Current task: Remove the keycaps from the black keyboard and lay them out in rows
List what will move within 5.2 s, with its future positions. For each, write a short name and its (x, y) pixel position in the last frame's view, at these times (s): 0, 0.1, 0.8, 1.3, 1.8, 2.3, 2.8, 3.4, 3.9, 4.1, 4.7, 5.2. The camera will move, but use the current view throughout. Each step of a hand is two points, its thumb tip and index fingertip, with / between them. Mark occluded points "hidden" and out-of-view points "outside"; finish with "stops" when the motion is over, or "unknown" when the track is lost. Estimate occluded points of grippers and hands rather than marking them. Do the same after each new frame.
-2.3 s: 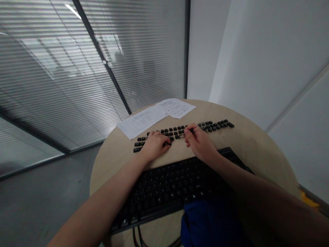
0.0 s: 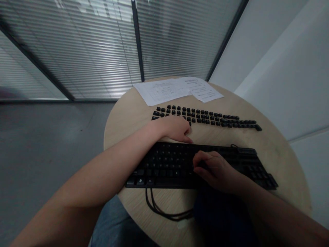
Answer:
wire keycap puller: (202, 163) (202, 164) (214, 150) (234, 129) (234, 129) (256, 120) (253, 120) (254, 121) (251, 123) (254, 129) (213, 149) (208, 159)
black keycap: hidden hidden (192, 153) (210, 126) (201, 119) (201, 108) (195, 123) stops
left hand: (191, 143)/(180, 139) (191, 143)/(180, 139) (194, 134)/(182, 134) (206, 127)/(212, 125) (199, 121)/(204, 119) (199, 112)/(200, 111) (193, 125)/(193, 125) (193, 120)/(191, 119) (195, 153)/(204, 146) (193, 152)/(206, 147) (199, 146)/(204, 149) (197, 145)/(201, 147)
right hand: (193, 167)/(195, 170) (193, 168)/(195, 171) (207, 148)/(205, 153) (234, 125)/(227, 131) (224, 127)/(224, 132) (246, 118)/(243, 121) (244, 118)/(240, 121) (244, 118)/(240, 122) (242, 121)/(240, 126) (247, 125)/(243, 132) (201, 152)/(203, 157) (200, 161)/(201, 165)

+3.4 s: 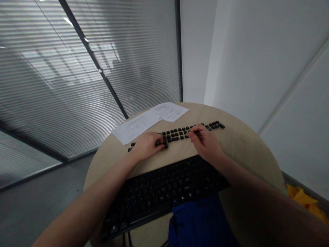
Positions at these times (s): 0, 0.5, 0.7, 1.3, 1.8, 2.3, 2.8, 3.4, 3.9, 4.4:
wire keycap puller: (197, 132) (193, 136) (190, 142) (176, 169) (175, 180) (177, 176) (175, 169) (180, 159) (194, 135) (196, 134)
black keycap: hidden hidden hidden hidden hidden hidden (167, 178) (171, 160) (157, 135) (170, 144)
left hand: (162, 146)/(160, 145) (168, 176)/(177, 165) (166, 176)/(178, 166) (170, 168)/(177, 168) (171, 167)/(176, 167) (171, 165)/(176, 166) (170, 158)/(174, 162) (168, 162)/(169, 161) (162, 140)/(162, 140) (171, 147)/(170, 147)
right hand: (188, 133)/(190, 136) (185, 137)/(189, 140) (182, 142)/(187, 147) (167, 175)/(171, 179) (169, 184)/(171, 188) (170, 181)/(173, 184) (168, 168)/(174, 173) (172, 161)/(175, 164) (187, 135)/(188, 138) (188, 135)/(189, 137)

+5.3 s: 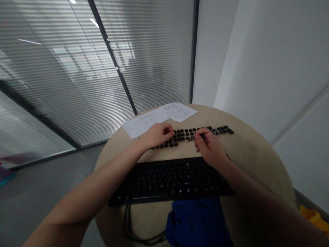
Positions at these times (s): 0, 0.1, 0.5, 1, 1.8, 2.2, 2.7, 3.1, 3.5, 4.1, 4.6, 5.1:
wire keycap puller: (200, 137) (193, 145) (181, 163) (180, 170) (180, 170) (194, 145) (196, 141) (195, 143) (206, 132) (208, 131) stops
black keycap: hidden hidden hidden hidden hidden (181, 149) (183, 142) (181, 143) (175, 136) (181, 139) stops
left hand: (173, 136)/(172, 138) (178, 146)/(177, 148) (182, 156)/(180, 158) (184, 159)/(183, 162) (182, 158)/(182, 163) (167, 130)/(172, 127) (180, 145)/(183, 142) (179, 145)/(182, 142) (173, 136)/(178, 134) (179, 141)/(183, 141) (180, 144)/(184, 139) (179, 139)/(182, 134)
right hand: (193, 136)/(195, 140) (186, 145)/(191, 150) (172, 168)/(178, 171) (174, 176)/(179, 178) (173, 170)/(180, 174) (188, 143)/(192, 148) (191, 140)/(192, 144) (187, 144)/(189, 147) (202, 130)/(203, 134) stops

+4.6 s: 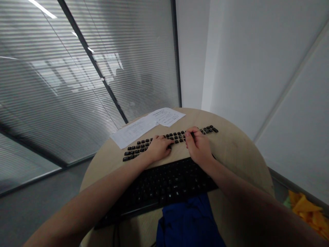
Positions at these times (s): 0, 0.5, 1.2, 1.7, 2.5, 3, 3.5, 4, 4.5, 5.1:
wire keycap puller: (192, 134) (193, 135) (168, 164) (170, 175) (170, 175) (178, 155) (181, 148) (179, 149) (183, 142) (198, 129)
black keycap: hidden hidden hidden hidden hidden (171, 164) (171, 155) (170, 155) (166, 150) (173, 143)
left hand: (169, 150)/(173, 144) (168, 145)/(170, 140) (172, 163)/(174, 166) (173, 166)/(176, 168) (172, 166)/(176, 167) (171, 156)/(175, 157) (170, 158)/(173, 154) (168, 158)/(171, 154) (164, 153)/(167, 149) (170, 145)/(175, 144)
right hand: (185, 133)/(184, 136) (186, 134)/(186, 137) (162, 170)/(169, 175) (164, 182)/(170, 184) (163, 181)/(169, 184) (171, 156)/(176, 161) (175, 148)/(178, 152) (173, 150)/(175, 153) (178, 142)/(180, 145) (191, 127)/(192, 131)

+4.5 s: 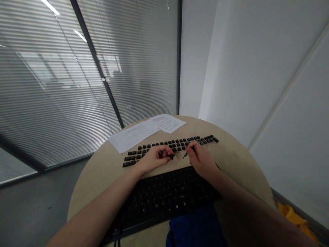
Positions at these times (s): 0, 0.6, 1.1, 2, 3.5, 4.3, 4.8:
wire keycap puller: (192, 149) (206, 137) (207, 136) (207, 135) (207, 136) (199, 142) (178, 167)
black keycap: (172, 156) (178, 149) (179, 154) (172, 142) (177, 151) (179, 152) hidden
left hand: (170, 159)/(173, 156) (175, 151)/(180, 150) (178, 157)/(181, 155) (170, 144)/(174, 142) (178, 154)/(177, 152) (173, 155)/(173, 158) (181, 171)/(178, 176)
right hand: (186, 148)/(188, 152) (200, 134)/(199, 139) (202, 133)/(201, 137) (202, 133)/(201, 138) (200, 133)/(201, 138) (194, 140)/(195, 146) (171, 173)/(178, 178)

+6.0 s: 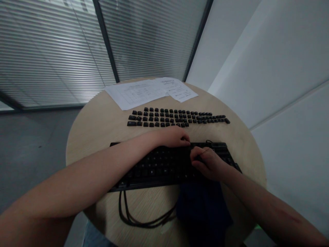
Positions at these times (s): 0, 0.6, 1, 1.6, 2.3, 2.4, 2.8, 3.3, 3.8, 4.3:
wire keycap puller: (198, 157) (212, 143) (212, 136) (226, 127) (233, 123) (234, 123) (235, 123) (232, 123) (216, 144) (208, 147)
black keycap: hidden (196, 148) (195, 138) (189, 135) (192, 122) (192, 122) (190, 123) (193, 124) stops
left hand: (189, 144)/(189, 146) (191, 138)/(192, 140) (193, 142)/(193, 139) (187, 137)/(187, 137) (190, 125)/(190, 124) (189, 125)/(190, 125) (188, 126)/(187, 125) (189, 118)/(188, 118) (175, 152)/(184, 146) (176, 155)/(188, 147)
right hand: (189, 163)/(192, 165) (209, 139)/(206, 145) (207, 134)/(206, 140) (224, 124)/(220, 130) (236, 118)/(228, 125) (235, 118)/(227, 125) (237, 118)/(228, 125) (233, 121)/(224, 125) (212, 140)/(209, 148) (201, 149)/(202, 155)

